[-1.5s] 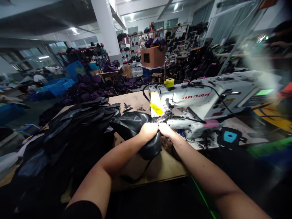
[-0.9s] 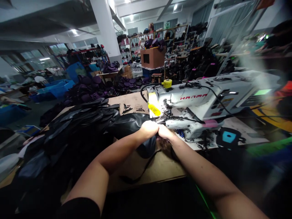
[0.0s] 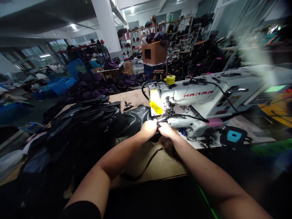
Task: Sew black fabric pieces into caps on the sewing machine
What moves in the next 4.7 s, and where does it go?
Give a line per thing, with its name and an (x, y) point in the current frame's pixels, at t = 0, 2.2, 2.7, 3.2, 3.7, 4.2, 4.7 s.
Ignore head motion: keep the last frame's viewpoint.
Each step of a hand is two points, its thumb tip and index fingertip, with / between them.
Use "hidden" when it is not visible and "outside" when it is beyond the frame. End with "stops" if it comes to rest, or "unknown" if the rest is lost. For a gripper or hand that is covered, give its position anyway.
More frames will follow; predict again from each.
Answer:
glossy black sewn cap: (132, 123) (142, 129) (140, 121) (138, 117) (138, 114) (138, 115) (133, 118)
left hand: (157, 126)/(155, 124) (157, 135)/(157, 134) (159, 135)/(159, 134) (154, 132)/(156, 129) (155, 129)/(155, 126) (144, 131)/(148, 130) (149, 132)/(149, 132)

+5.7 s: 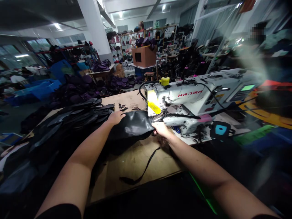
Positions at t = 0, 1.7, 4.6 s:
glossy black sewn cap: (131, 127) (113, 149) hidden
left hand: (125, 114)/(124, 114) (108, 124)/(105, 127) (134, 182)/(130, 174)
right hand: (152, 124)/(154, 129) (155, 146)/(156, 147) unknown

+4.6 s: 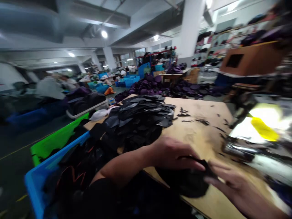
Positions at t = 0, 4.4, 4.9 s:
long black fabric band: (185, 178) (201, 150) (179, 151)
rounded black fabric panel: hidden outside (204, 166)
left hand: (203, 172)/(195, 164) (208, 143)/(210, 142) (206, 145)/(201, 145)

